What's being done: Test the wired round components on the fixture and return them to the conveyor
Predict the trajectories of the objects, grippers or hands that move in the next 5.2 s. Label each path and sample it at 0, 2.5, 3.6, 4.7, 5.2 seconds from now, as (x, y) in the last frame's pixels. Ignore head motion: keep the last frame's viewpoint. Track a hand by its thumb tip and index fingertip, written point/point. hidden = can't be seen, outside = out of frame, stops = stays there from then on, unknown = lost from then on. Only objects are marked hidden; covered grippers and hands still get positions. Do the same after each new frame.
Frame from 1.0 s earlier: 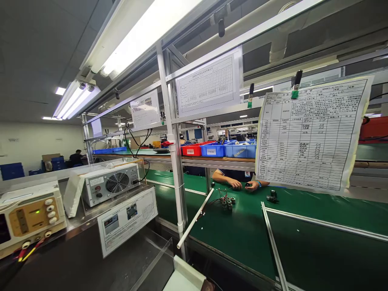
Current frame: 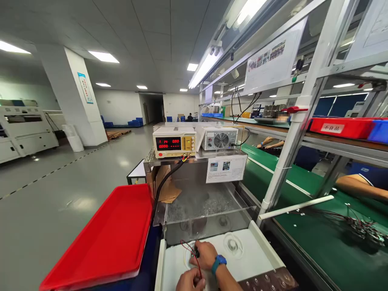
left hand: (204, 279)/(204, 283) (211, 267)/(206, 259) outside (209, 274)/(210, 279) (207, 278)/(208, 287)

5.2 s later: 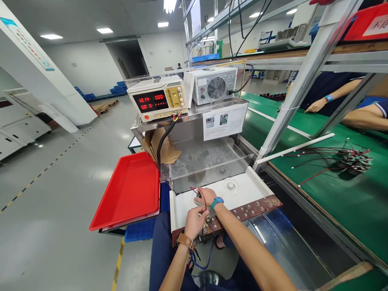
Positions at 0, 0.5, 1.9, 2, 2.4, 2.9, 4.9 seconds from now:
left hand: (207, 211)/(209, 215) (207, 211)/(209, 216) (206, 212)/(208, 216) (206, 212)/(208, 217) (206, 212)/(208, 216) (206, 206)/(206, 209) (225, 218)/(217, 201)
right hand: (196, 198)/(199, 193) (195, 199)/(199, 194) (196, 199)/(198, 195) (196, 199)/(198, 195) (196, 199)/(198, 195) (197, 190)/(200, 187) (381, 245)/(387, 227)

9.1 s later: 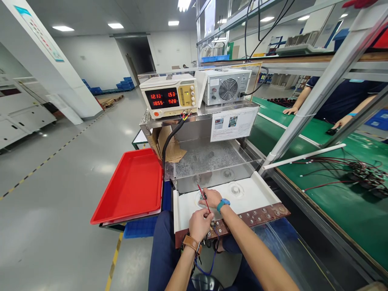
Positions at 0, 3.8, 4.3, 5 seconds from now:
round component with red and black wires: hidden outside outside (313, 257)
right hand: (200, 202)/(203, 194) outside outside (298, 257)/(293, 231)

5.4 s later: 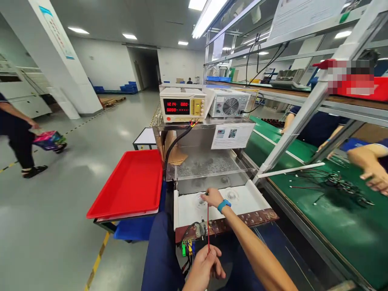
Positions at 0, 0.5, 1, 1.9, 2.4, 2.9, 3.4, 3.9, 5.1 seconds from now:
round component with red and black wires: (206, 194) (203, 196) (201, 202) (205, 194) (205, 197) stops
left hand: (215, 246)/(219, 256) (217, 249)/(223, 264) (216, 244)/(221, 255) (209, 207)/(207, 212) (211, 211)/(212, 213) (211, 213)/(211, 215) stops
right hand: (203, 195)/(206, 196) (201, 192)/(202, 202) (203, 207)/(195, 200) (201, 199)/(204, 195) (203, 201)/(203, 198) (203, 201)/(203, 198) stops

